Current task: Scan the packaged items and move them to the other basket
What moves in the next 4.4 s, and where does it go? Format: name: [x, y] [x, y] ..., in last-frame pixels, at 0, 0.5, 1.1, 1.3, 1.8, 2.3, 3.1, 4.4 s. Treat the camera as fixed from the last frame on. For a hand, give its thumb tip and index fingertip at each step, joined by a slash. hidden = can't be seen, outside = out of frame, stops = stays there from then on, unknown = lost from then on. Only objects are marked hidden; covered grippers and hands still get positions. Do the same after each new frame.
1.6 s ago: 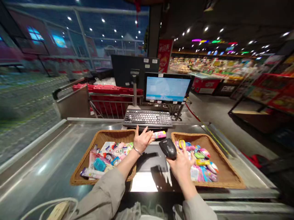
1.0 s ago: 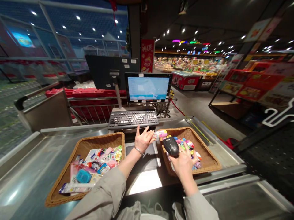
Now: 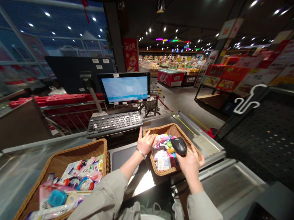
black handheld barcode scanner: [179, 146] [186, 147] [186, 146] [185, 146] [176, 141] [155, 139] [130, 147] [129, 148]
left hand: [157, 141]/[157, 136] [160, 142]/[160, 139] [163, 137]/[160, 136] [164, 136]/[161, 134] [155, 137]/[153, 129] [135, 145]/[130, 135] [86, 171]/[83, 162] [90, 188]/[89, 179]
right hand: [177, 150]/[180, 149] [183, 150]/[186, 151] [184, 150]/[186, 150] [184, 149]/[185, 149] [173, 144]/[176, 145] [152, 144]/[156, 143] [128, 152]/[132, 150] [128, 153]/[131, 151]

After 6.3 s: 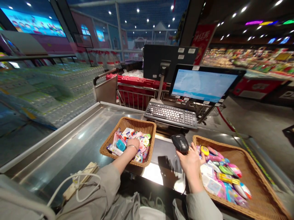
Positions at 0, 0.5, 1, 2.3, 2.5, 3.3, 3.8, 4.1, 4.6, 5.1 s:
black handheld barcode scanner: [181, 144] [180, 144] [182, 145] [181, 144] [179, 144] [175, 143] [173, 142] [173, 143] stops
white and blue candy egg: hidden hidden [144, 141] [144, 141] [144, 139] [151, 131] [157, 131] stops
left hand: [138, 145]/[138, 143] [138, 153]/[136, 145] [142, 144]/[143, 136] [143, 149]/[145, 141] [143, 144]/[145, 137] [150, 137]/[150, 128] [156, 137]/[156, 127] [157, 137]/[158, 127] stops
right hand: [179, 148]/[180, 148] [178, 148]/[179, 148] [180, 149]/[182, 149] [178, 149]/[181, 148] [178, 149]/[180, 148] [175, 148]/[175, 145] [175, 150]/[175, 146] [175, 150]/[175, 148] stops

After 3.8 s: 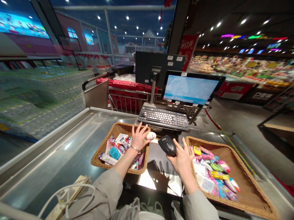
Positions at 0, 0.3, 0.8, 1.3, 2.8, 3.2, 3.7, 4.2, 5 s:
white and blue candy egg: [151, 136] [153, 136] [153, 136] [153, 135] [151, 134] [150, 133] [150, 132] [151, 130] [154, 128]
left hand: [151, 142]/[150, 132] [152, 142]/[152, 132] [152, 141]/[153, 131] [152, 141]/[153, 132] [149, 138]/[151, 129] [148, 137]/[151, 129] [148, 137]/[150, 128] [151, 135]/[149, 127] [156, 133]/[150, 125]
right hand: [169, 153]/[169, 149] [169, 153]/[170, 151] [169, 154]/[168, 151] [169, 154]/[167, 151] [168, 156]/[166, 151] [167, 156]/[165, 151] [167, 156]/[164, 152] [166, 153]/[165, 145] [165, 152]/[162, 146]

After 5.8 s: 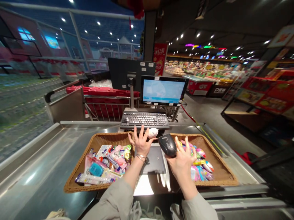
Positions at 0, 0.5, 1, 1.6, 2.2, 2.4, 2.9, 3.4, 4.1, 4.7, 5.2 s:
black handheld barcode scanner: [168, 145] [186, 148] [204, 153] [208, 154] [189, 146] [179, 144] [162, 142] [148, 144] [141, 146] stops
white and blue candy egg: [153, 133] [173, 138] [189, 146] [193, 151] [184, 152] stops
left hand: [155, 137]/[149, 128] [171, 141]/[168, 132] [184, 150]/[184, 140] [192, 155]/[192, 145] [175, 145]/[174, 137] [164, 143]/[164, 135] [138, 143]/[138, 136] [118, 149]/[117, 142] [111, 155]/[113, 146] [116, 162]/[118, 155] [115, 159]/[116, 153]
right hand: [169, 151]/[170, 146] [185, 152]/[189, 150] [202, 157]/[206, 153] [207, 157]/[210, 155] [187, 149]/[191, 145] [179, 147]/[182, 143] [162, 147]/[163, 142] [148, 150]/[150, 145] [142, 152]/[143, 148] stops

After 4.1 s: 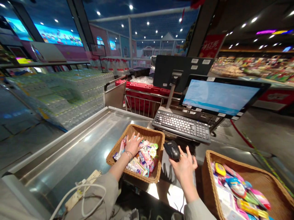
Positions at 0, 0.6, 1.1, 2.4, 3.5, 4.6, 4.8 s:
flat dark red snack pack: hidden hidden [146, 153] [143, 153] [153, 136] [164, 137] [164, 137]
left hand: [140, 147]/[144, 139] [143, 154]/[145, 148] [142, 151]/[144, 146] [139, 153]/[140, 150] [147, 138]/[148, 134] [158, 138]/[160, 133] [158, 138]/[161, 133]
right hand: [172, 157]/[174, 153] [174, 158]/[176, 152] [174, 158]/[175, 153] [177, 160]/[179, 155] stops

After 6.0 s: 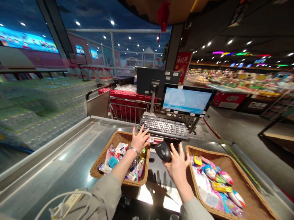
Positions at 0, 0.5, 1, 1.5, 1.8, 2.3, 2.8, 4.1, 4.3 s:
black handheld barcode scanner: [163, 152] [178, 154] [198, 159] [217, 167] [231, 174] [247, 185] [252, 188] [198, 157] [191, 153]
flat dark red snack pack: [155, 140] [166, 144] [180, 149] [194, 156] [202, 163] [211, 177] [211, 177] hidden hidden
left hand: [149, 142]/[151, 136] [159, 144]/[162, 138] [172, 146]/[175, 141] [183, 151]/[188, 147] [191, 156]/[197, 153] [199, 165]/[208, 165] [204, 169]/[210, 167] [170, 154]/[172, 147] [161, 153]/[163, 146]
right hand: [167, 158]/[166, 153] [181, 161]/[180, 158] [198, 164]/[201, 162] [214, 170]/[218, 171] [229, 177]/[233, 177] [245, 188]/[251, 187] [249, 192]/[253, 192] unknown

